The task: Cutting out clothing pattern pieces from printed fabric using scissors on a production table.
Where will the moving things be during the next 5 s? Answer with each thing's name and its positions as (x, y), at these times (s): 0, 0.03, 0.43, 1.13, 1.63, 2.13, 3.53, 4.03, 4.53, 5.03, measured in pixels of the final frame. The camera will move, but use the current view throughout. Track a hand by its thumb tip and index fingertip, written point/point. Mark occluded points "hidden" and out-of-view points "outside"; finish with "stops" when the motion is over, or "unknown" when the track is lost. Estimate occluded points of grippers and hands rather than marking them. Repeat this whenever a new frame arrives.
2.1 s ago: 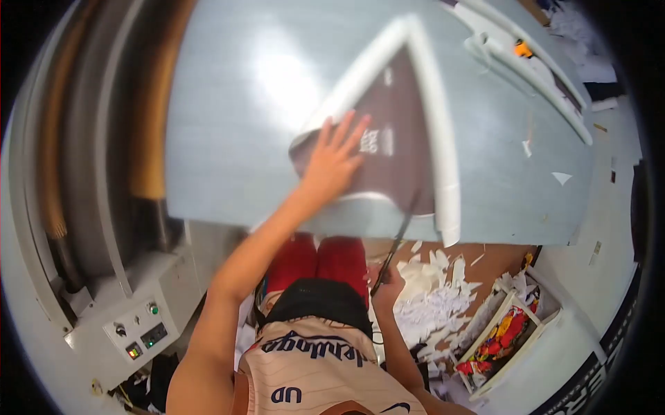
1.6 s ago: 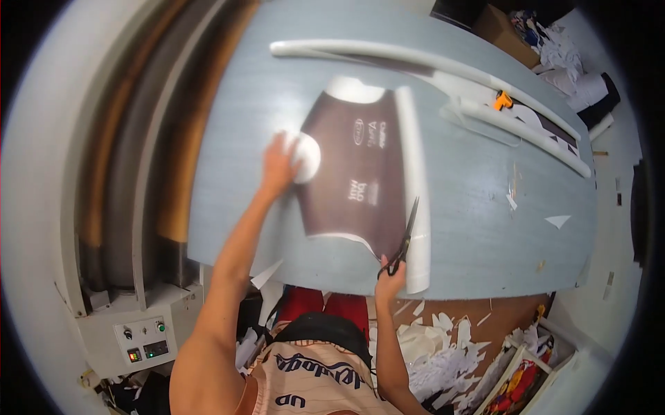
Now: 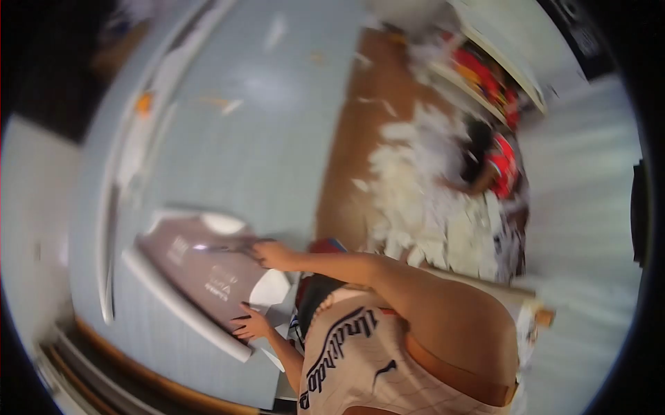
black scissors: (237, 248) (234, 245) (258, 212) (250, 234) (247, 263) (250, 305) (306, 312) (300, 313) (291, 317) (286, 318)
brown printed jersey panel: (203, 275) (200, 273) (221, 261) (225, 243) (213, 261) (183, 312) (237, 312) (244, 305) (242, 310) (228, 316)
left hand: (243, 304)/(231, 322) (243, 302)/(230, 319) (236, 297)/(220, 307) (251, 287)/(229, 287) (234, 306)/(213, 310) (198, 363)/(181, 368) (286, 321)/(290, 317) (286, 320)/(291, 317) (291, 323)/(295, 321) (253, 344)/(238, 353)
right hand: (262, 264)/(260, 253) (261, 260)/(259, 250) (276, 224)/(273, 213) (267, 241)/(266, 235) (267, 275)/(266, 263) (272, 309)/(264, 298) (330, 314)/(334, 307) (320, 315)/(325, 306) (301, 322)/(307, 312) (300, 321)/(307, 311)

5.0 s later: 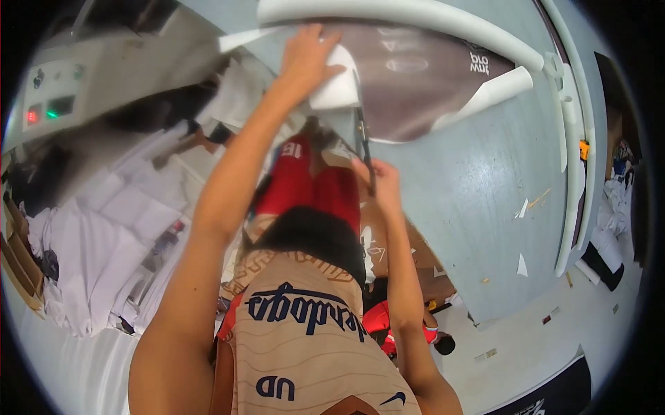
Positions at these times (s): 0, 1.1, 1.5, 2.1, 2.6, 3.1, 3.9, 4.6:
black scissors: (365, 143) (380, 111) (388, 94) (394, 71) (392, 63) (401, 68) (419, 243) (347, 302)
brown printed jersey panel: (416, 73) (401, 38) (403, 40) (404, 40) (397, 38) (404, 36) (436, 40) (528, 311)
rounded white paper offcut: hidden (338, 92) (337, 92) (341, 89) (337, 92) (325, 101) hidden hidden
left hand: (344, 64)/(340, 32) (348, 92)/(325, 35) (346, 93)/(324, 34) (344, 94)/(323, 34) (343, 98)/(315, 33) (332, 107)/(290, 54) (412, 100)/(405, 87) (493, 344)/(497, 335)
right hand: (353, 161)/(361, 176) (382, 148)/(392, 158) (395, 129)/(408, 133) (417, 102)/(431, 102) (417, 86)/(432, 85) (428, 105)/(454, 100) (401, 243)/(392, 250) (338, 297)/(333, 296)

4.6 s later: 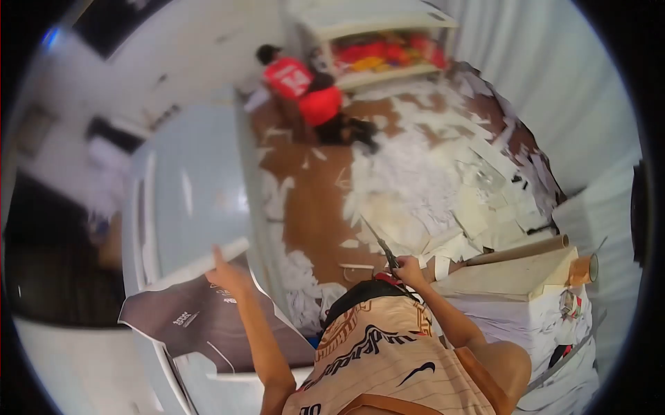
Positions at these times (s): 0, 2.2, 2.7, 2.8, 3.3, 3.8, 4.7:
black scissors: (388, 254) outside outside outside outside (416, 9) (410, 10)
brown printed jersey panel: (208, 316) outside outside outside outside (371, 10) (366, 15)
right hand: (393, 268)/(397, 269) outside outside outside outside (413, 12)/(415, 13) (410, 14)/(413, 15)

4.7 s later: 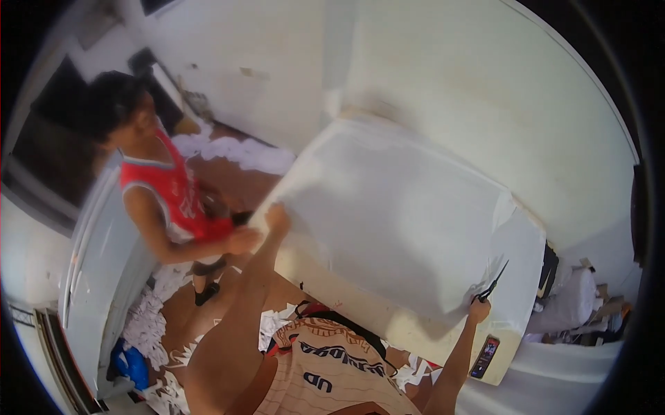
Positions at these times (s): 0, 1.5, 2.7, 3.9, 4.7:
black scissors: (490, 286) (473, 244) (459, 233) (447, 243) (279, 235)
brown printed jersey panel: (395, 223) (433, 249) (398, 215) (410, 210) (410, 210)
left hand: (291, 210)/(285, 202) (357, 262)/(357, 237) (351, 223)/(349, 211) (386, 180)/(387, 165) (253, 320)/(251, 327)
right hand: (477, 296)/(480, 300) (461, 256)/(473, 259) (444, 240)/(456, 245) (437, 255)/(451, 253) (414, 197)/(420, 205)

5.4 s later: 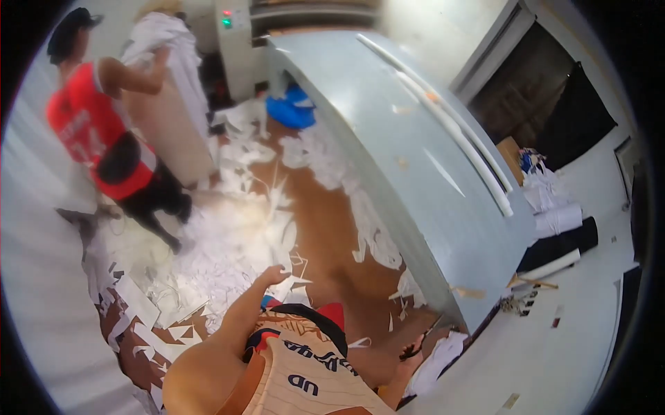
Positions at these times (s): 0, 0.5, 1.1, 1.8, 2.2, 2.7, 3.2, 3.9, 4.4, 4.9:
black scissors: (419, 341) (439, 225) (440, 156) (416, 199) (425, 158) (429, 155) (430, 158) (408, 186) (404, 189) (392, 206)
large printed pattern sheet: (442, 112) (442, 112) (442, 112) (442, 112) (442, 112) (449, 119) (445, 113) (435, 118) (432, 122) (433, 130)
curled white paper strip: hidden hidden (405, 74) (399, 76) (341, 65) hidden hidden hidden hidden hidden
triangular white paper scrap: (447, 174) (447, 174) (436, 158) hidden hidden hidden hidden hidden hidden hidden
left hand: (291, 275)/(283, 270) (301, 236)/(290, 243) (367, 98)/(364, 95) (377, 84)/(380, 82) (320, 86)/(324, 84) (440, 110)/(437, 110) (414, 116)/(416, 113) (411, 120)/(409, 117) (389, 130)/(392, 123) (401, 136)/(394, 134)
right hand: (424, 337)/(415, 346) (430, 230)/(430, 238) (434, 158)/(443, 164) (392, 190)/(404, 196) (414, 152)/(420, 162) (423, 150)/(427, 157) (421, 152)/(427, 160) (396, 175)/(396, 184) (393, 180)/(393, 187) (378, 198)/(381, 208)

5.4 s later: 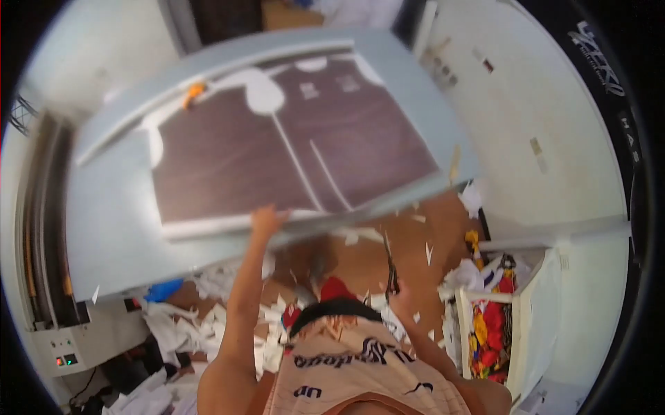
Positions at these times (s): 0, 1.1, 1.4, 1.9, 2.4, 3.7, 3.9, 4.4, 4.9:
black scissors: (391, 268) (345, 240) (341, 235) (339, 236) (338, 233) (316, 188) (314, 182) (306, 165) (299, 151)
large printed pattern sheet: (281, 140) (300, 166) (306, 172) (310, 178) (310, 179) (299, 161) (298, 157) (292, 148) (289, 142)
left hand: (292, 212)/(277, 214) (320, 221)/(319, 219) (322, 221)/(320, 220) (322, 221)/(320, 219) (322, 222)/(320, 220) (319, 220)/(318, 217) stops
right hand: (382, 284)/(392, 287) (345, 249)/(352, 255) (341, 247)/(349, 253) (341, 246)/(344, 254) (340, 246)/(344, 252) (316, 200)/(324, 207) (311, 192)/(321, 200) (305, 175)/(314, 182) (297, 158)/(302, 165)

